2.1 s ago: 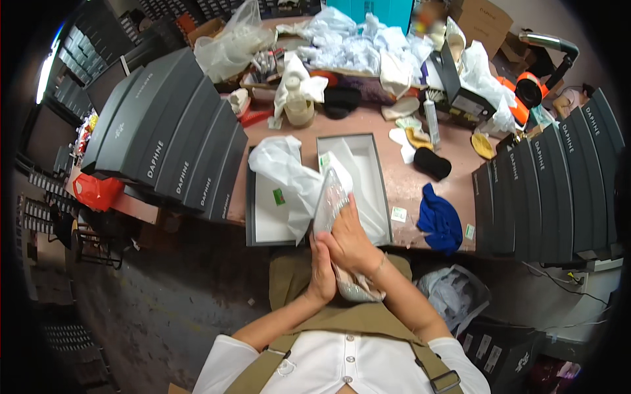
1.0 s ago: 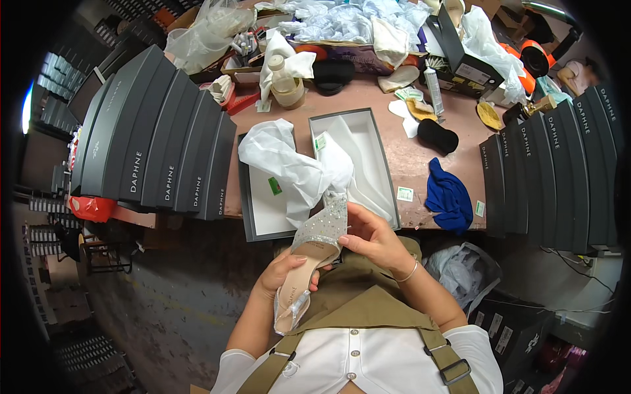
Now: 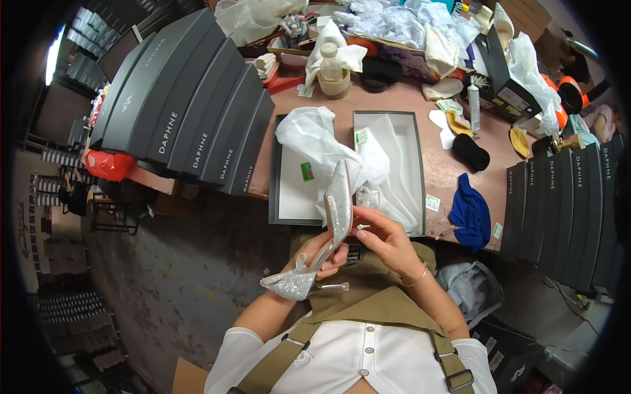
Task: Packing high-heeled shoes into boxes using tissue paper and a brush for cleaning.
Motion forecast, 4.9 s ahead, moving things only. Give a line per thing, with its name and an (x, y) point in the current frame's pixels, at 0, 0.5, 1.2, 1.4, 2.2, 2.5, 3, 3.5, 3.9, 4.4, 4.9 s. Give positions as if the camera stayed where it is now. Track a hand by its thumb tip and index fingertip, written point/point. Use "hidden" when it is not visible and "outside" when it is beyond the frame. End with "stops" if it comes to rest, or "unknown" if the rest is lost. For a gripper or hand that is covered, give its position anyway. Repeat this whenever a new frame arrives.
silver glitter high-heeled shoe: (328, 241) (320, 239) (316, 218) (309, 195) (324, 195) (298, 153) stops
silver glitter high-heeled shoe: hidden hidden hidden hidden hidden hidden (386, 189) (404, 186) (395, 173) (370, 206) (470, 159)
black sponge brush: (470, 153) (470, 153) (470, 153) (470, 153) (406, 209) (428, 176) (470, 176) stops
white fabric shoe bag: (380, 177) (380, 177) (380, 177) (380, 177) (380, 177) (380, 177) (383, 182) (399, 184) (392, 177) (365, 207) (396, 171)
left hand: (328, 225)/(349, 241) (327, 228)/(352, 227) (314, 214)/(339, 197) (326, 193)/(327, 172) (323, 188)/(339, 162) (310, 155)/(319, 156) (365, 168)/(347, 136) (371, 145)/(384, 149) (316, 142)/(340, 136) (285, 165)/(319, 158) (409, 219)/(395, 204)
right hand: (359, 235)/(351, 210) (351, 233)/(341, 213) (354, 252)/(352, 234) (440, 165)/(452, 140) (417, 229)/(412, 202) (433, 193)/(437, 172) (386, 192)/(397, 197) (428, 214)/(431, 211) (364, 269)/(358, 263) (440, 210)/(431, 184) (492, 199)/(498, 181)

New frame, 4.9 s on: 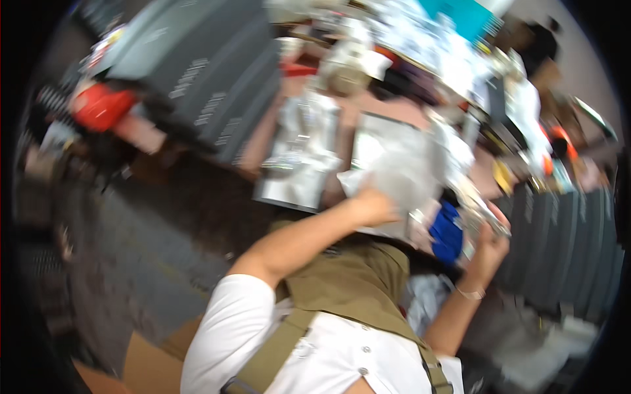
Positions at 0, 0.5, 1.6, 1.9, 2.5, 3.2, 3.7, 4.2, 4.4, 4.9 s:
silver glitter high-heeled shoe: (468, 182) (371, 218) (375, 229) (372, 228) (349, 212) (319, 239) (318, 247) (314, 244) (314, 203) (356, 179)
white fabric shoe bag: (394, 179) (414, 179) stops
white tissue paper: (449, 146) (375, 165) stops
left hand: (398, 225)/(386, 210) (339, 171)/(384, 187) (357, 206)/(388, 221) (340, 187)/(378, 198) (318, 196)/(347, 189) (322, 227)/(329, 243) (317, 235)/(326, 257) (316, 238)/(325, 248) (317, 182)/(335, 197) (298, 176)/(292, 160)
right hand: (482, 220)/(488, 206) (388, 224)/(384, 213) (425, 168)/(423, 158) (384, 195)/(381, 185) (318, 196)/(335, 183) (376, 211)/(378, 189) (355, 227)/(354, 204) (351, 234)/(354, 200) (347, 239)/(346, 198) (357, 210)/(357, 195)

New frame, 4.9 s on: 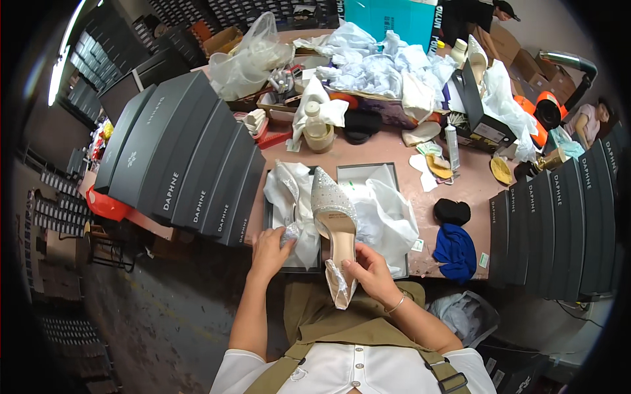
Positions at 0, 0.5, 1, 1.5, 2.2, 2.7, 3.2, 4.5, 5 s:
silver glitter high-heeled shoe: (293, 212) (294, 202) (322, 263) (319, 275) (312, 272) (351, 276) (350, 281) (273, 234) (273, 234)
silver glitter high-heeled shoe: (337, 234) (351, 227) (377, 260) (376, 270) (390, 262) (405, 261) (416, 257) (428, 231) (428, 231)
white tissue paper: (364, 217) (364, 217) (364, 217) (364, 217) (364, 217) (364, 217) (364, 217) (352, 242) (326, 258)
left hand: (291, 242)/(283, 228) (297, 206)/(303, 205) (317, 281)/(316, 264) (311, 291)/(313, 270) (302, 284)/(314, 273) (348, 281)/(376, 278) (346, 294)/(377, 274) (311, 233)/(300, 208) (276, 202)/(271, 192)
right hand: (344, 263)/(343, 248) (359, 255)/(356, 242) (383, 287)/(381, 272) (383, 295)/(380, 279) (400, 290)/(395, 278) (403, 279)/(389, 281) (416, 271)/(396, 270) (388, 251)/(393, 232) (439, 301)/(434, 302)

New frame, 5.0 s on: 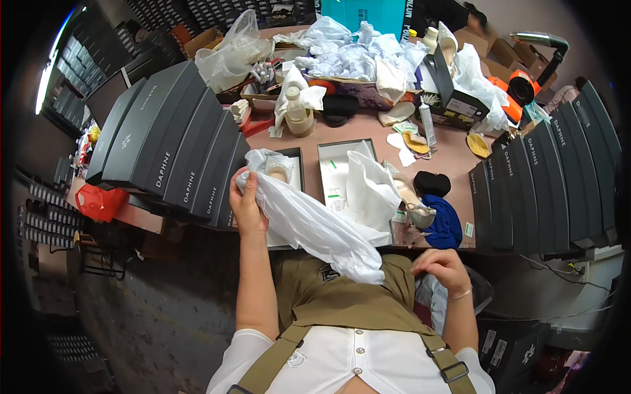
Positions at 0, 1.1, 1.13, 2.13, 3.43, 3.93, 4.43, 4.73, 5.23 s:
white tissue paper: (311, 225) (326, 228) (276, 223) (305, 232) (316, 237) (308, 232) (325, 253) (327, 245) (311, 221)
white tissue paper piece: hidden (435, 168) (435, 168) (338, 167) stops
left hand: (260, 175)/(255, 168) (251, 217)/(255, 210) (240, 219)/(242, 212) (257, 202)/(255, 187) (276, 214)/(260, 191) (262, 232)/(247, 209) (273, 230)/(266, 220) (272, 227)/(266, 219) (221, 205)/(230, 173)
right hand: (427, 261)/(422, 262) (454, 162)/(434, 156) (479, 151)/(461, 140) (350, 238)/(356, 230) (331, 240)/(333, 217) (332, 219)/(343, 221) (382, 259)/(383, 252) (464, 245)/(467, 238) (343, 222)/(349, 225)

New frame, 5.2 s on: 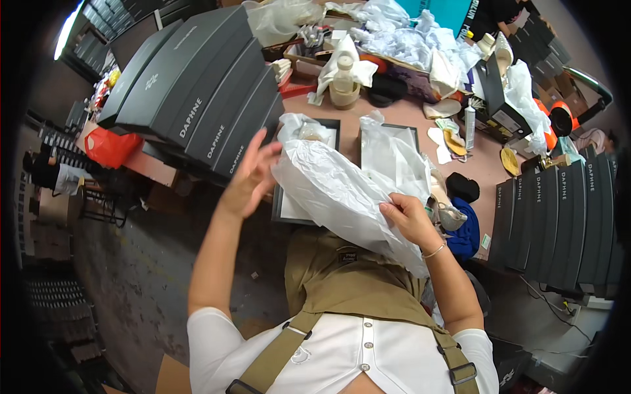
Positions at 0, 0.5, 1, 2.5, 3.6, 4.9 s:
silver glitter high-heeled shoe: (313, 133) (313, 133) (311, 166) (360, 286) (365, 289) (340, 303)
white tissue paper: (345, 200) (339, 203) (369, 184) (352, 230) (365, 242) (365, 243)
left hand: (258, 168)/(268, 133) (298, 173)/(298, 163) (309, 181)/(310, 185) (347, 256)/(355, 237) (345, 250)/(345, 235) (359, 267)/(371, 249)
right hand: (379, 208)/(384, 213) (373, 217)/(379, 216) (398, 206)/(399, 211) (401, 266)/(397, 249) (376, 206)/(362, 170) (415, 258)/(407, 229)

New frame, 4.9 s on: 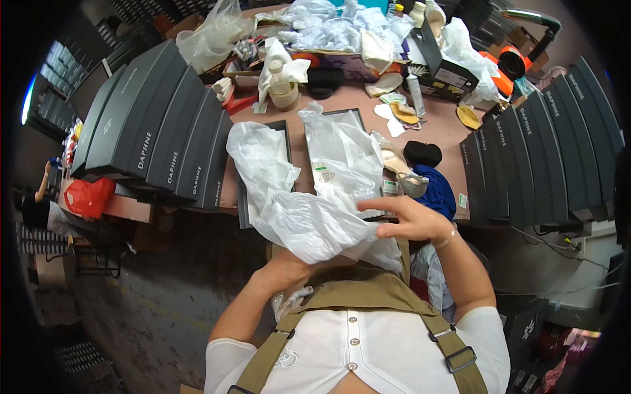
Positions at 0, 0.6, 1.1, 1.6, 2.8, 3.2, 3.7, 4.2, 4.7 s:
silver glitter high-heeled shoe: (301, 288) (317, 266) (318, 271) (316, 271) (313, 245) (328, 244) (325, 247) stops
white tissue paper: (323, 229) (359, 202) (359, 213) (360, 212) (334, 204) (324, 209) (315, 213) (306, 203) (311, 202)
left hand: (326, 254)/(334, 234) (317, 218)/(314, 194) (320, 236)/(321, 208) (331, 237)/(330, 206) (307, 216)/(292, 188) (306, 211)/(309, 196) (314, 225)/(299, 196) (306, 216)/(297, 193) (308, 221)/(298, 195)
right hand: (374, 230)/(362, 205) (344, 236)/(334, 225) (346, 250)/(335, 235) (349, 250)/(340, 238) (336, 195)/(340, 195) (313, 254)/(310, 246) (324, 244)/(322, 229) (319, 218)/(314, 210) (327, 226)/(322, 202)

